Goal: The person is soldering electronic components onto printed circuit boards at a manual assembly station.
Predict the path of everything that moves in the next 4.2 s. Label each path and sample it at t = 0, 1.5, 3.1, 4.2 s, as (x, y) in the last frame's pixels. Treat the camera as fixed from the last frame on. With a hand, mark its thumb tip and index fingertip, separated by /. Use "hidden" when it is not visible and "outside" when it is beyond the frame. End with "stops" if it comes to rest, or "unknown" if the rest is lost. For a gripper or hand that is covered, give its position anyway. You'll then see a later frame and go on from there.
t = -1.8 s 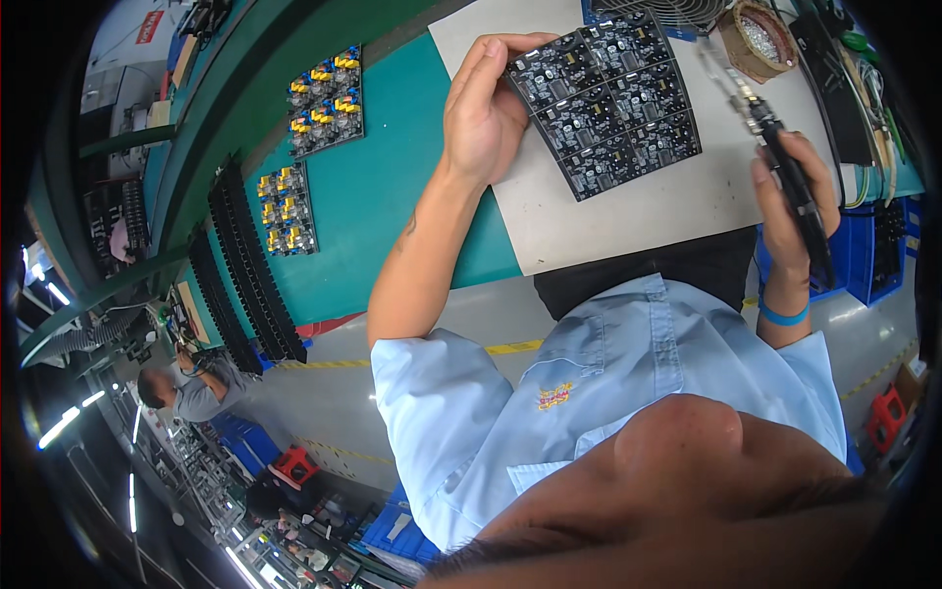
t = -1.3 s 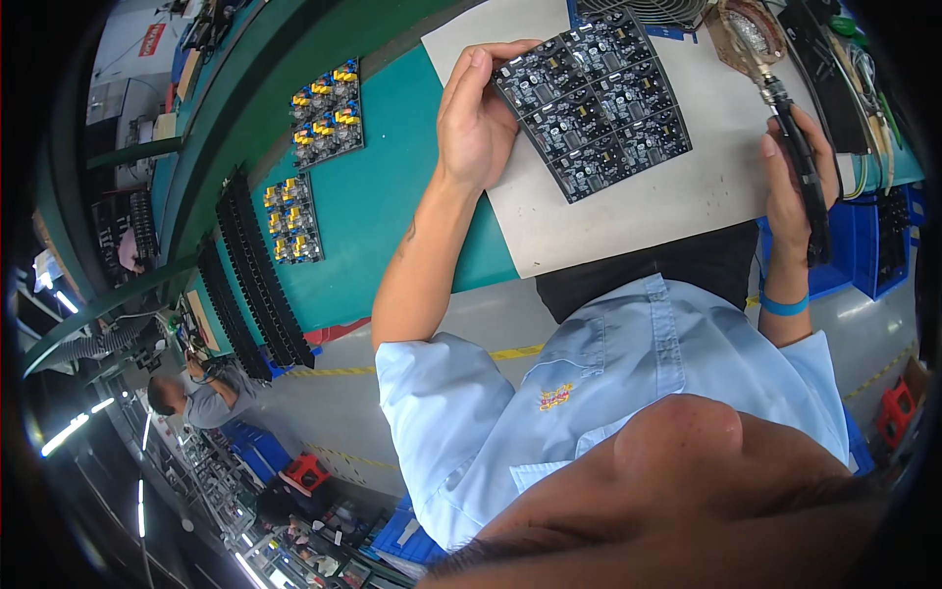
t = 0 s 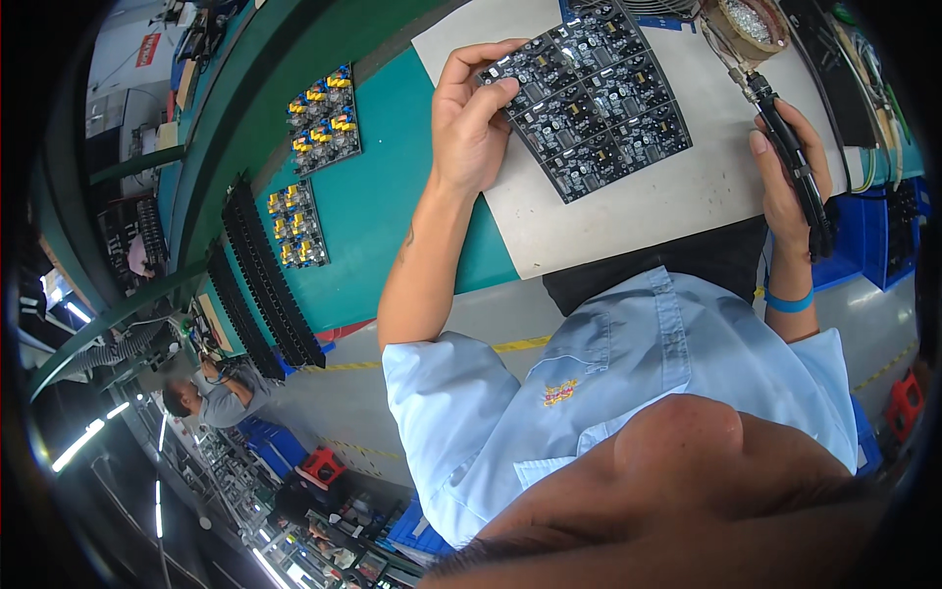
soldering iron with black handle: (776, 124) hidden (799, 126) (800, 125)

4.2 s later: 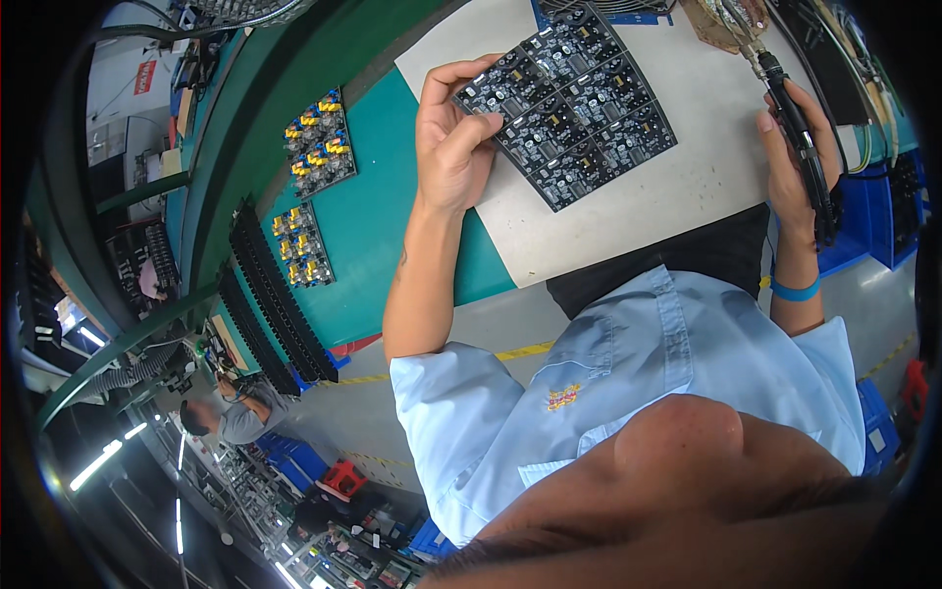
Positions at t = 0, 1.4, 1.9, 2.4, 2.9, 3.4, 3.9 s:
soldering iron with black handle: (787, 109) (787, 114) (786, 115) (788, 114) (725, 156) stops
right hand: (759, 115)/(783, 81) (759, 118)/(783, 82) (759, 118)/(785, 83) (759, 118)/(786, 84) (714, 177)/(717, 128) (706, 181)/(710, 126) (704, 181)/(710, 125)

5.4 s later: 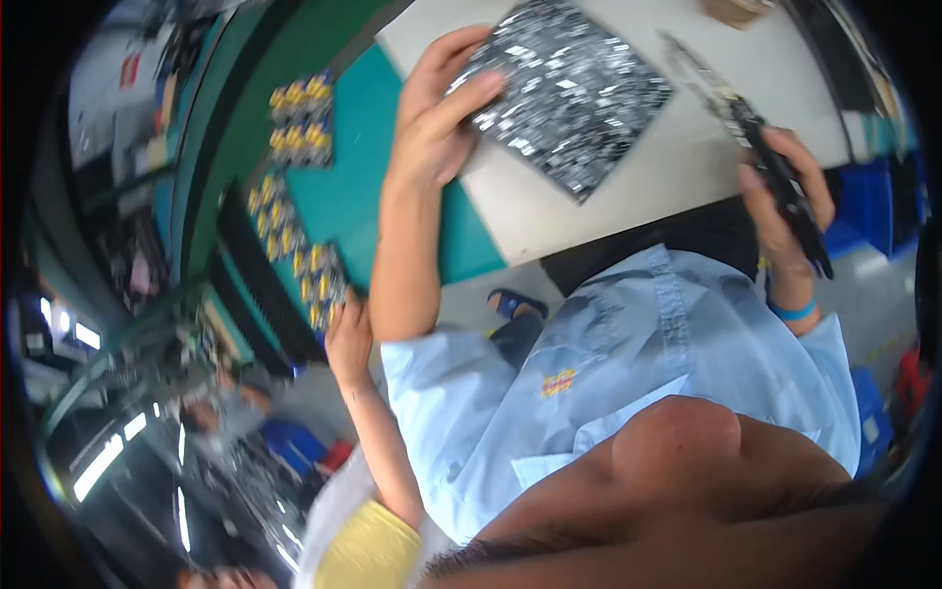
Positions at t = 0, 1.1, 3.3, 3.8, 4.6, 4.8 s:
black circuit board panel: (562, 97) (587, 94) (560, 93) (554, 93) (563, 94) (563, 93)
soldering iron with black handle: (758, 144) (774, 78) (807, 92) (791, 100) (785, 97) (784, 94)
left hand: (497, 82)/(486, 31) (523, 37)/(531, 26) (477, 46)/(481, 20) (475, 46)/(481, 23) (478, 43)/(485, 18) (477, 40)/(482, 15)
right hand: (746, 180)/(764, 133) (768, 100)/(778, 73) (771, 93)/(798, 59) (762, 99)/(788, 62) (755, 99)/(774, 61) (754, 98)/(776, 63)

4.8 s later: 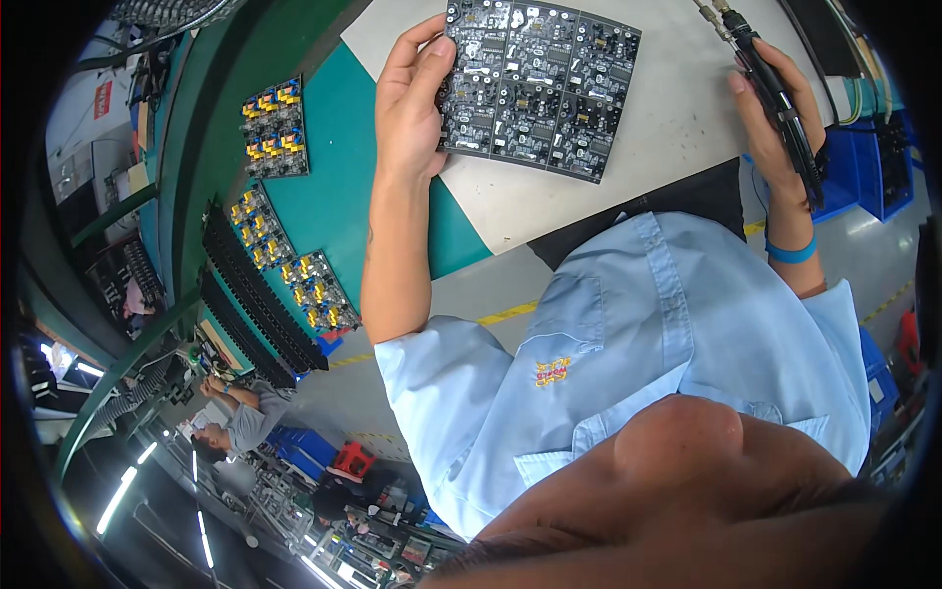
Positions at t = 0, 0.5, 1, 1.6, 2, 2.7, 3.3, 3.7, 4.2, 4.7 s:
black circuit board panel: (536, 88) (538, 91) (541, 89) (540, 88) (539, 90) (540, 85) (466, 74) (481, 85) stops
left hand: (445, 43)/(447, 16) (449, 42)/(448, 15) (449, 44)/(452, 18) (437, 38)/(453, 13) (423, 36)/(444, 6) (445, 37)/(468, 12) (377, 58)/(381, 23) (384, 45)/(404, 12) (347, 37)/(415, 7) (330, 42)/(412, 13)

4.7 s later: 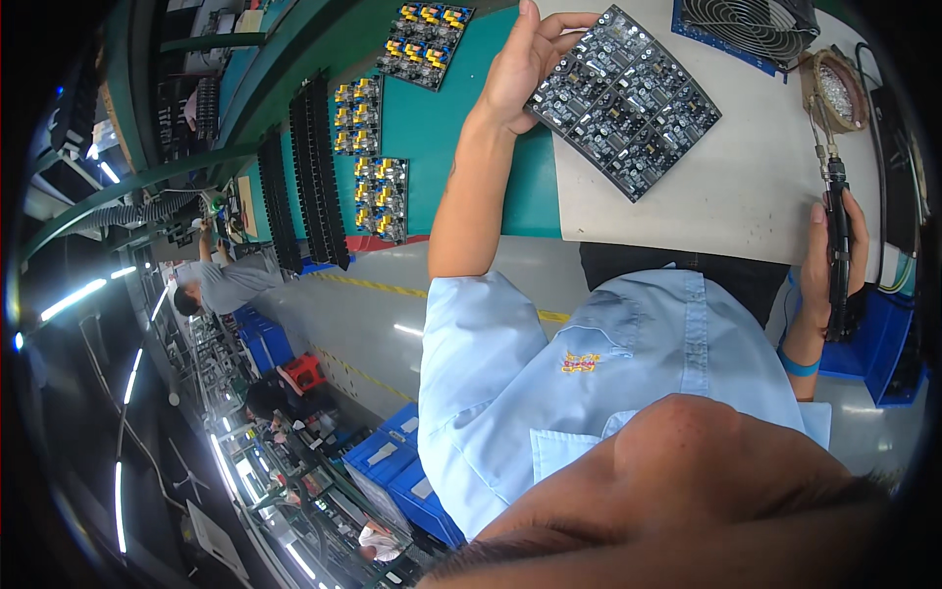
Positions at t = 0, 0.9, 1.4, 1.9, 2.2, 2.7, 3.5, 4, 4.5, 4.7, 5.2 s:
black circuit board panel: (624, 103) (624, 104) (632, 108) (537, 33) outside outside hidden hidden hidden hidden hidden
black circuit board panel: (425, 44) (425, 44) (425, 44) (425, 44) (425, 44) (425, 44) (425, 44) (431, 36) (434, 37) (434, 36) (534, 70)
left hand: outside/(601, 16) (575, 33)/(600, 21) (593, 55)/(603, 39) (485, 5)/outside outside/(438, 1) outside (476, 74)/(423, 50) (466, 34)/(392, 12) (467, 33)/(405, 8) (469, 33)/(403, 2) (422, 41)/(480, 3)

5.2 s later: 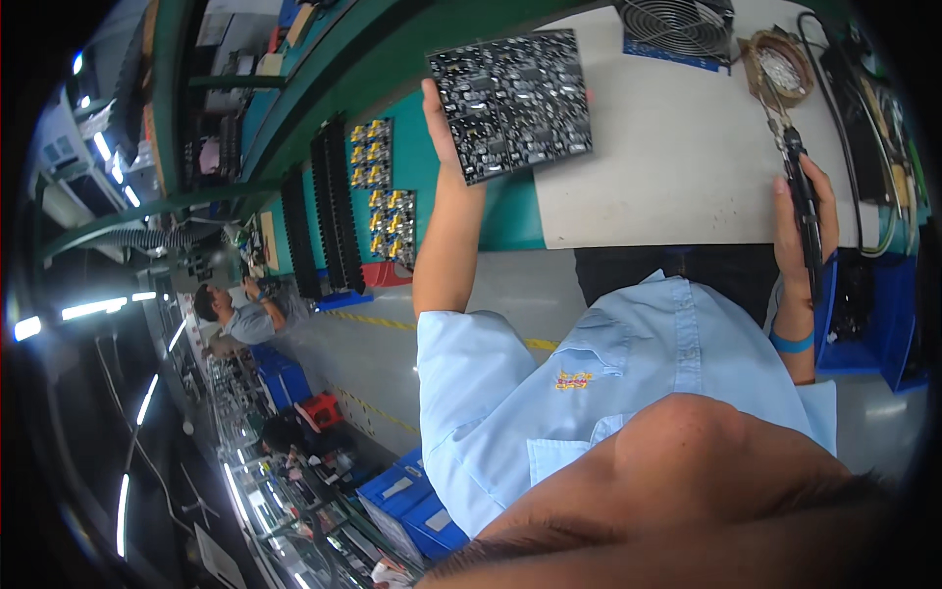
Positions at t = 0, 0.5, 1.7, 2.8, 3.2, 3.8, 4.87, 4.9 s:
soldering iron with black handle: (798, 177) (798, 184) (798, 183) (811, 172) (813, 171) (786, 169) (771, 168) (770, 169)
black circuit board panel: (511, 105) (617, 118) (567, 107) (628, 101) (633, 98) (624, 109) (609, 108) (609, 108)
left hand: (417, 87)/(460, 52) (529, 49)/(588, 51) (427, 71)/(526, 47) (578, 60)/(594, 50) (594, 76)/(600, 57) (579, 83)/(582, 55) (569, 76)/(566, 53) (569, 76)/(566, 53)
right hand: (779, 184)/(799, 156) (777, 184)/(798, 156) (779, 186)/(799, 158) (796, 176)/(812, 155) (799, 176)/(812, 151) (768, 176)/(781, 141) (753, 173)/(766, 147) (753, 174)/(766, 147)

